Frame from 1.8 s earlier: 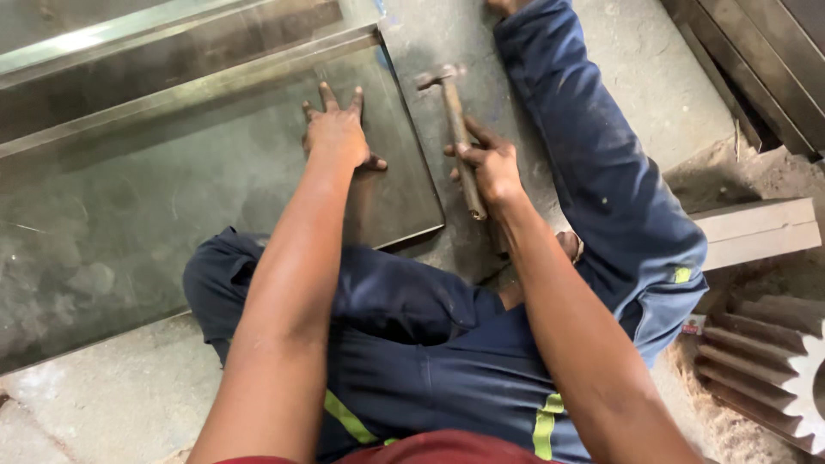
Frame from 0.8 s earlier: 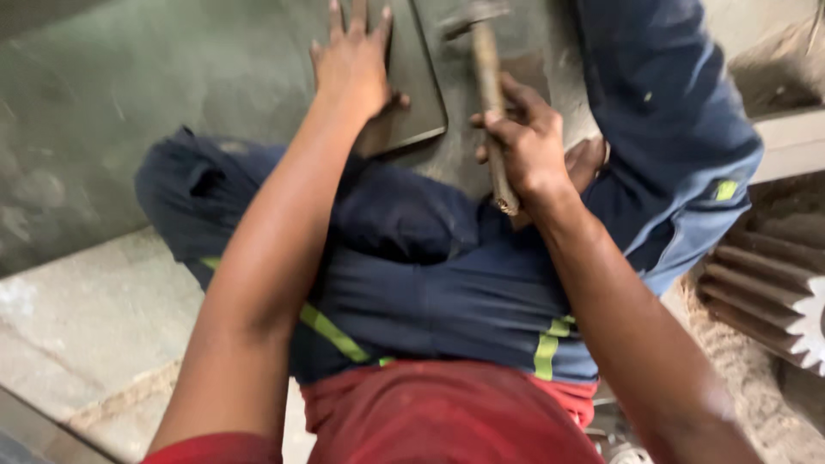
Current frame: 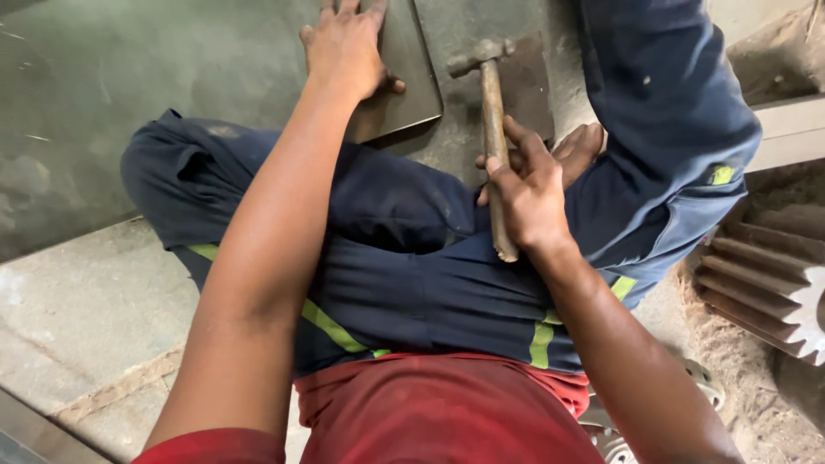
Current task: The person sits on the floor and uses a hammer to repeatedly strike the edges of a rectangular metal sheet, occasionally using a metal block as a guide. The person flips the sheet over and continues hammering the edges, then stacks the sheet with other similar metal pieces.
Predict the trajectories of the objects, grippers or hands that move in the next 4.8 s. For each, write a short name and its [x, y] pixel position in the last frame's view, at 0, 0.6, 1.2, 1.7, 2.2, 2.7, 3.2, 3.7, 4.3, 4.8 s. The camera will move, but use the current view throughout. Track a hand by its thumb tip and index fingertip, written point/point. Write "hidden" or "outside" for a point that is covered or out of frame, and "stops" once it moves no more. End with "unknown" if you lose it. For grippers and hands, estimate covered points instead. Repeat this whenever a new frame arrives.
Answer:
wooden-handled ball-peen hammer: [495, 142] [503, 152] [511, 163] [558, 139] [567, 132] [520, 132] [580, 107] [684, 36] [521, 99] [512, 64]
rectangular metal sheet with folded edges: [161, 71] [161, 71] [73, 28] [74, 40] [100, 51] [46, 18] [90, 54] stops
rusty rectangular metal block: [522, 88] [522, 88] [522, 88] [522, 88] [522, 88] [522, 88] [522, 88] [505, 116] outside [335, 26]
left hand: [399, 86]/outside [398, 90]/outside [406, 92]/[383, 40] [416, 116]/[403, 103] [416, 108]/[399, 100] [398, 125]/[396, 110] [449, 135]/[448, 103] [480, 128]/[522, 77] [328, 7]/outside [324, 4]/outside
right hand: [493, 157]/[504, 117] [489, 169]/[501, 129] [494, 161]/[497, 126] [539, 136]/[542, 103] [555, 124]/[548, 99] [506, 133]/[508, 94] [530, 146]/[568, 77] [616, 112]/[646, 49] [504, 132]/[534, 83] [384, 103]/outside

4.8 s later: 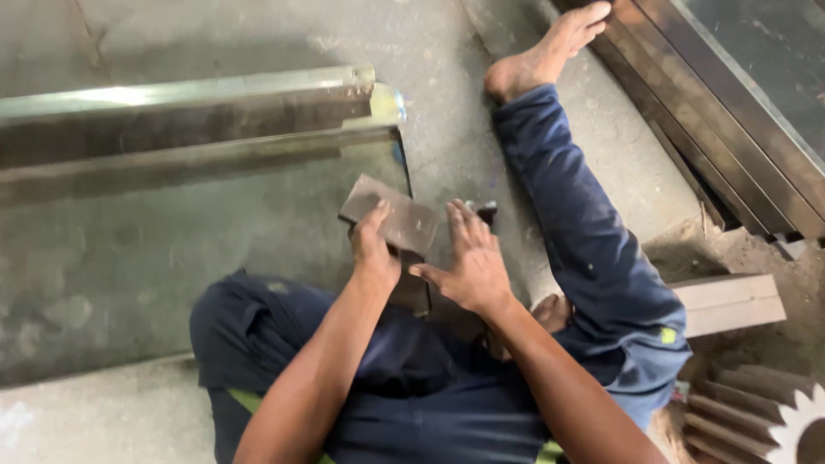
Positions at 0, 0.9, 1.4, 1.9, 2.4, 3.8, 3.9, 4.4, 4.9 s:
wooden-handled ball-peen hammer: [517, 267] [502, 247] stops
rusty rectangular metal block: [389, 215] [394, 99] [401, 104] [395, 107] [393, 105] [394, 99] [393, 100] [392, 98] [375, 108]
left hand: [384, 203]/[386, 197] [364, 120]/[365, 138] [373, 134]/[349, 162] [372, 146]/[336, 122] [370, 147]/[333, 122] [374, 146]/[342, 119] stops
right hand: [422, 270]/[455, 208] [421, 133]/[428, 89] [423, 131]/[415, 123] [420, 132]/[415, 122] [420, 130]/[415, 119] [416, 122]/[419, 129] [417, 122]/[420, 128] [413, 117]/[420, 130] [404, 127]/[415, 131]

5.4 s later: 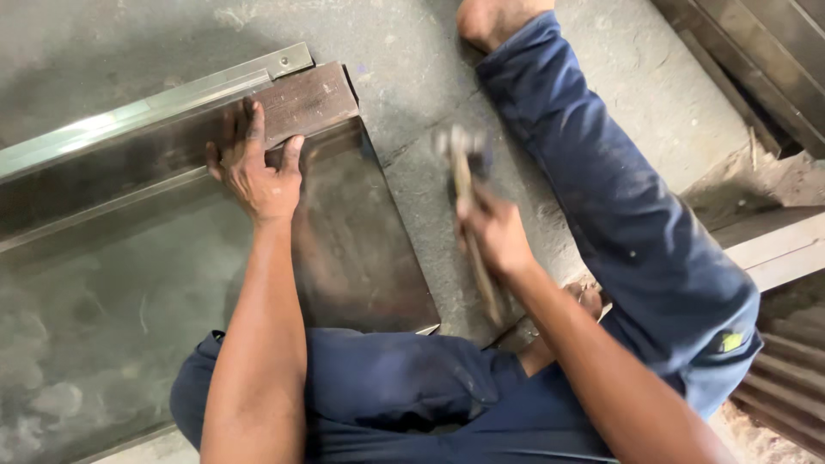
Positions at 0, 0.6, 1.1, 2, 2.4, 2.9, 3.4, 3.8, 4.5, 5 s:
wooden-handled ball-peen hammer: [472, 226] [451, 150] [433, 141] [425, 136] [405, 161] [408, 148] [404, 116] [397, 113] [442, 190] [562, 267]
rusty rectangular metal block: [303, 103] [309, 111] [309, 111] [305, 102] [299, 107] [300, 109] [301, 101] [299, 101] [297, 113] [478, 222]
left hand: [304, 136]/[258, 103] [309, 140]/[262, 109] [305, 140]/[263, 107] [301, 135]/[261, 102] [297, 137]/[259, 103] [297, 139]/[263, 109] [297, 140]/[265, 109] [298, 139]/[264, 105] [295, 144]/[259, 128] [457, 221]/[434, 239]
right hand: [455, 208]/[458, 192] [434, 134]/[434, 109] [419, 125]/[419, 99] [414, 112]/[413, 87] [403, 136]/[406, 110] [406, 125]/[407, 101] [400, 97]/[401, 74] [392, 92]/[396, 65] [435, 161]/[429, 135] [537, 227]/[540, 165]

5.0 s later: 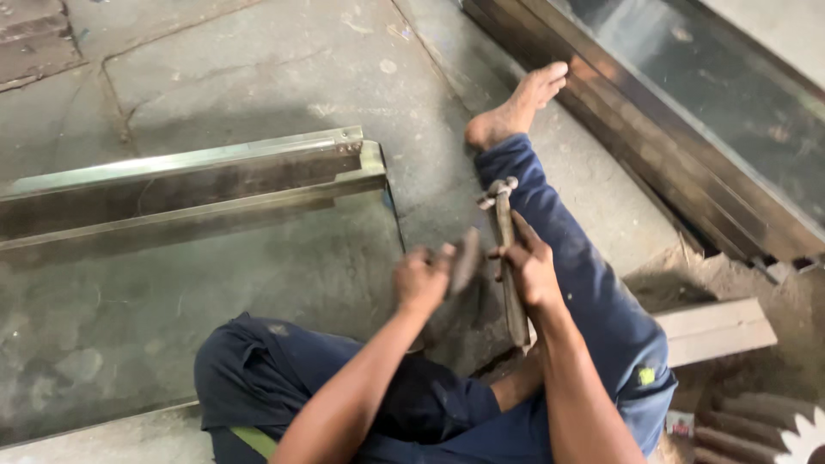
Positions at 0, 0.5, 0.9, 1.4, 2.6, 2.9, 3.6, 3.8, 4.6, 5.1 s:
wooden-handled ball-peen hammer: [508, 258] [378, 221] [370, 209] [368, 181] [438, 222] [434, 218] [465, 234] [486, 252] [473, 292] [473, 292]
rectangular metal sheet with folded edges: [168, 264] [168, 264] [168, 264] [168, 264] [168, 264] [168, 264] [158, 253] [172, 250] [173, 260] [150, 58]
rusty rectangular metal block: [464, 262] [503, 286] stops
left hand: [446, 248]/[429, 266] [358, 244]/[315, 218] [358, 241]/[311, 212] [360, 240]/[314, 213] [390, 155]/[381, 154] [381, 142]/[378, 145] [398, 277]/[373, 221] [403, 240]/[369, 187] [388, 271]/[385, 264] [200, 35]/[141, 9]
right hand: [500, 250]/[506, 214] [386, 252]/[386, 215] [374, 246]/[370, 201] [367, 221]/[366, 174] [438, 226]/[436, 204] [436, 225]/[435, 204] [452, 227]/[453, 213] [478, 243]/[478, 227] [503, 228]/[509, 218] [429, 263]/[438, 236]

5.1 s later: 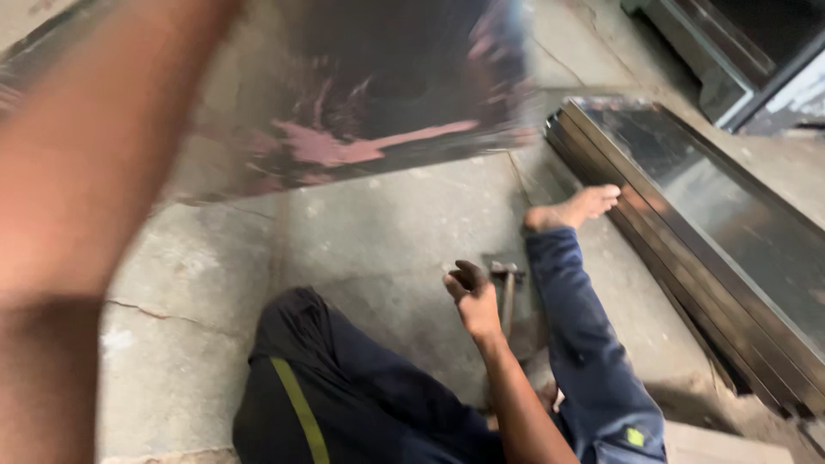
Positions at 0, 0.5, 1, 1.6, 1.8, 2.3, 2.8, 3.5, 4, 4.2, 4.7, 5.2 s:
rectangular metal sheet with folded edges: [297, 84] [327, 103] [340, 163] [318, 156] [316, 142] [314, 154] [309, 162] [366, 146] [358, 154] [362, 148] [356, 142] [318, 155]
left hand: [363, 54]/[334, 35] [16, 150]/[65, 137] [181, 203]/[201, 209] [342, 118]/[324, 50] [351, 111]/[333, 50] [376, 129]/[357, 57] [385, 123]/[365, 56] [293, 118]/[270, 45] [253, 123]/[225, 53] [222, 118]/[187, 61] [176, 131]/[133, 81] [338, 111]/[309, 43]
right hand: [451, 275]/[463, 260] [450, 85]/[481, 39] [385, 128]/[401, 67] [422, 105]/[420, 38] [429, 97]/[435, 43] [450, 116]/[464, 49] [460, 100]/[468, 52] [413, 106]/[432, 59] [377, 108]/[392, 40] [380, 104]/[395, 41] [369, 104]/[372, 47] [428, 90]/[425, 10]

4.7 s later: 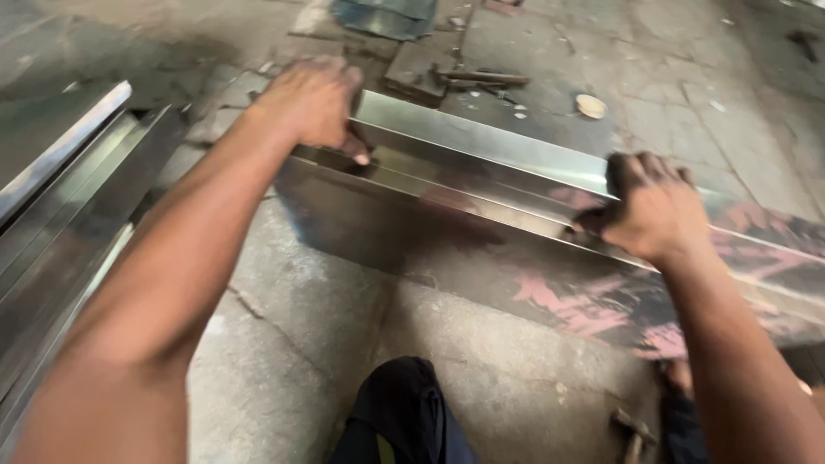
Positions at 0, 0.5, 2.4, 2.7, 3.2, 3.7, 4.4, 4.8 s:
rectangular metal sheet with folded edges: [496, 219] [492, 225] [473, 260] [489, 253] [456, 228] [462, 212] [461, 186] [444, 193]
left hand: [363, 162]/[346, 95] [549, 221]/[553, 140] [556, 309]/[574, 231] [428, 225]/[432, 137] [335, 172]/[321, 110] [475, 188]/[500, 101] [631, 197]/[667, 137] [661, 196]/[696, 156]
right hand: [577, 222]/[611, 166] [654, 239]/[699, 160] [653, 329]/[713, 289] [665, 297]/[717, 266] [662, 279]/[720, 234] [681, 268]/[728, 233] [622, 239]/[651, 216] [633, 247]/[659, 215]

